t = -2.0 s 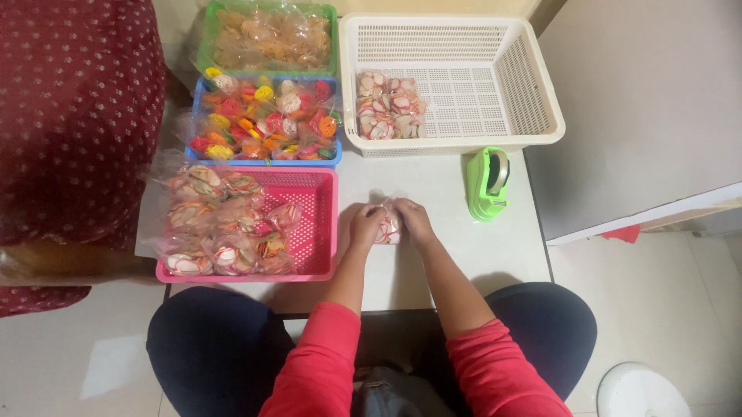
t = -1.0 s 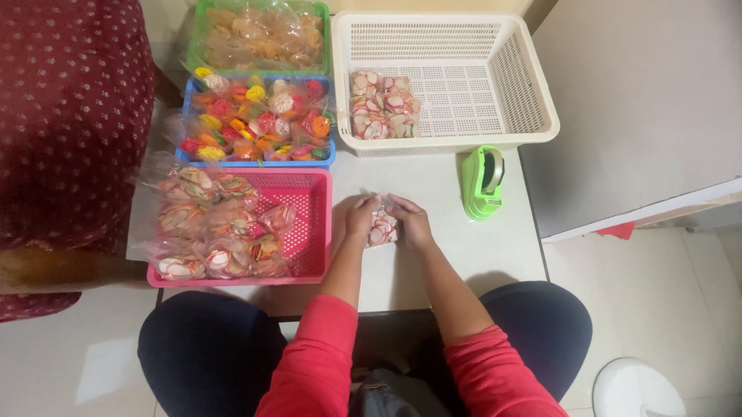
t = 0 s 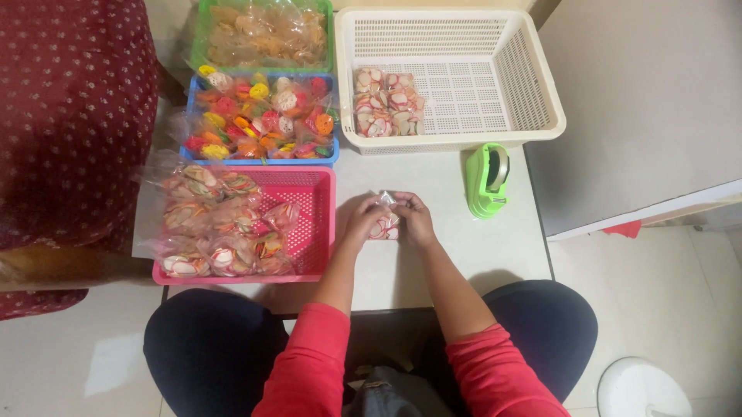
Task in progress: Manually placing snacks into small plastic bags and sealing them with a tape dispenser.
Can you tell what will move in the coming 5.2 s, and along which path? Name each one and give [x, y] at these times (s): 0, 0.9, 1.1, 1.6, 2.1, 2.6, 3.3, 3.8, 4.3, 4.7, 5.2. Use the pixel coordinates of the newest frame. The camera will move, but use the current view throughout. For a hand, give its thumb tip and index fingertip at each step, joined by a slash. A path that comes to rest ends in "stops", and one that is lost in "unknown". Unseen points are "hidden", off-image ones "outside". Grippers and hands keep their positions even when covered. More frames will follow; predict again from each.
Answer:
left hand: [391, 209]/[382, 197] [375, 210]/[377, 203] [377, 211]/[378, 204] [385, 211]/[378, 199] [386, 213]/[383, 204] [383, 214]/[386, 206] [388, 199]/[374, 203] [384, 202]/[377, 200] [386, 204]/[379, 203] [381, 202]/[376, 199] [380, 202]/[374, 199]
right hand: [387, 208]/[393, 193] [391, 207]/[387, 201] [391, 203]/[388, 201] [387, 211]/[385, 201] [389, 206]/[387, 201] [392, 214]/[389, 203] [391, 209]/[391, 198] [387, 203]/[387, 197] [389, 203]/[388, 196] [460, 183]/[457, 176] [496, 192]/[501, 191]

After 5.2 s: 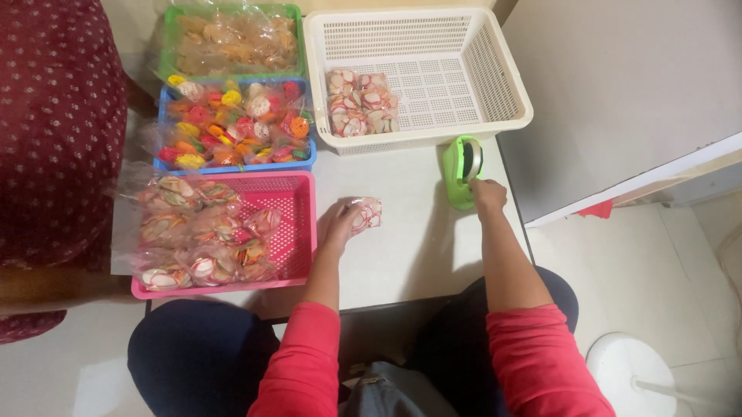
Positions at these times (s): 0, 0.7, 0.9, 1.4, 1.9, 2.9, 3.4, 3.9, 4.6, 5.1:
small clear bag of red-and-white crackers: [366, 213] [368, 210] [369, 211] [366, 213] [362, 215] [365, 215] [363, 215] [377, 200] [371, 209] [373, 207]
left hand: [358, 201]/[353, 198] [360, 201]/[355, 198] [361, 202]/[356, 197] [358, 203]/[351, 198] [360, 200]/[347, 201] [359, 204]/[349, 204] [364, 202]/[355, 203] [366, 186]/[364, 188] [366, 202]/[352, 201] [373, 208]/[354, 202]
right hand: [473, 184]/[478, 182] [475, 189]/[481, 192] [476, 194]/[480, 195] [439, 200]/[439, 198] [366, 214]/[379, 187] [370, 208]/[386, 200] [370, 205]/[388, 195] [366, 196]/[378, 189] [373, 205]/[370, 199] [371, 206]/[371, 198]

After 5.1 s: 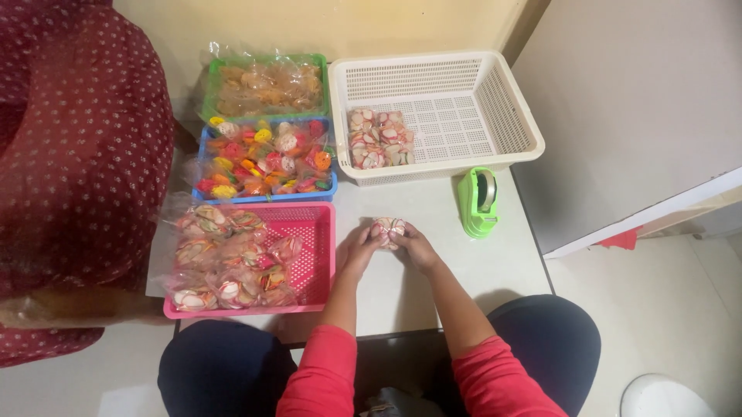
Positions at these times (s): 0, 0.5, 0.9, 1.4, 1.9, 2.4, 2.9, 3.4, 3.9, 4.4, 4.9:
left hand: [388, 234]/[370, 229] [388, 234]/[369, 229] [386, 233]/[374, 226] [384, 233]/[376, 224] [366, 228]/[366, 230] [385, 238]/[375, 237] [384, 231]/[376, 229] [370, 219]/[353, 215] [373, 227]/[369, 244] [361, 228]/[362, 230] [365, 224]/[364, 226]
right hand: [386, 232]/[386, 224] [397, 223]/[392, 225] [400, 219]/[394, 218] [400, 220]/[395, 220] [398, 220]/[396, 220] [398, 217]/[394, 215] [394, 220]/[388, 220] [395, 233]/[390, 227] [397, 227]/[392, 227] [399, 226]/[395, 228] [379, 238]/[382, 227]

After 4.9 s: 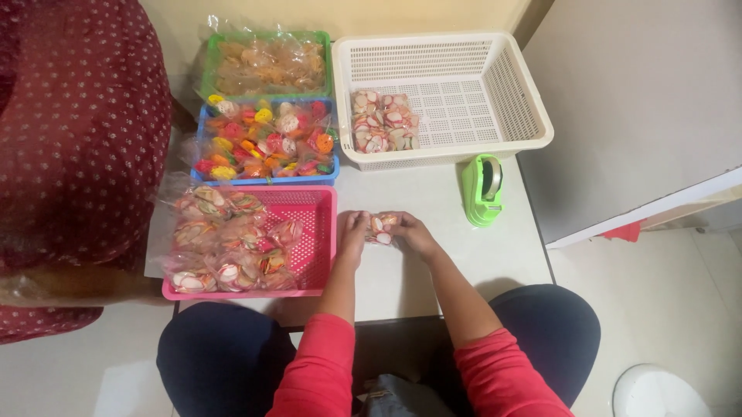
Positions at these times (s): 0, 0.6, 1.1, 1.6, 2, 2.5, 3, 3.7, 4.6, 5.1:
small clear bag of red-and-white crackers: [383, 228] [394, 174] [406, 102] [393, 92] [383, 103] [384, 105] [386, 99] stops
small clear bag of red-and-white crackers: [285, 233] [285, 233] [285, 233] [285, 233] [285, 233] [285, 233] [285, 233] [285, 233] [285, 232] [305, 213]
left hand: [367, 212]/[366, 214] [389, 179]/[374, 176] [402, 96]/[390, 95] [382, 110]/[377, 99] [381, 112]/[376, 106] [380, 117]/[374, 109] [383, 122]/[376, 114] [348, 181]/[349, 171] [255, 221]/[260, 221] [307, 197]/[293, 199]
right hand: [382, 227]/[384, 216] [399, 183]/[404, 168] [412, 106]/[426, 91] [398, 93]/[410, 80] [384, 105]/[392, 97] [397, 107]/[403, 106] [390, 111]/[397, 109] [372, 178]/[373, 161] [290, 222]/[291, 218] [311, 183]/[311, 186]

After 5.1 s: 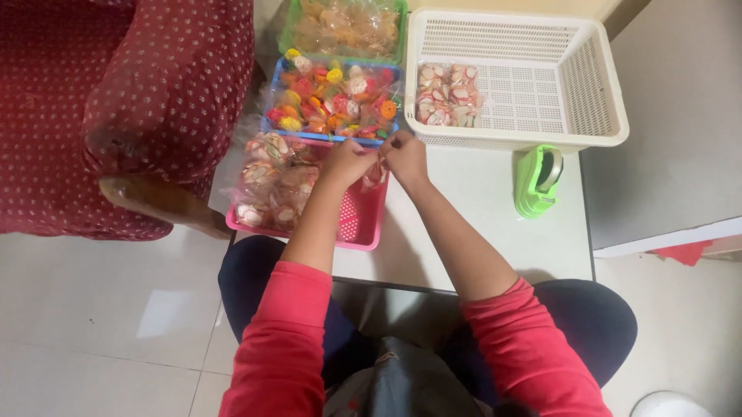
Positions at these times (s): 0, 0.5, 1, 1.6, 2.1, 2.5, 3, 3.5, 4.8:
small clear bag of red-and-white crackers: [372, 174] [407, 169] [435, 192] [441, 197] [432, 203] [432, 201] [433, 202] [430, 206] [429, 209]
left hand: [381, 158]/[364, 159] [396, 146]/[396, 147] [429, 175]/[424, 173] [436, 159]/[434, 164] [426, 188]/[425, 184] [422, 181]/[422, 180] [430, 187]/[427, 186] [427, 185]/[423, 186] [425, 190]/[421, 187]
right hand: [385, 146]/[384, 149] [434, 144]/[434, 139] [456, 173]/[453, 172] [443, 201]/[441, 181] [433, 194]/[430, 183] [447, 184]/[441, 181] [444, 181]/[438, 179] [437, 187]/[433, 185] [433, 189]/[431, 189]

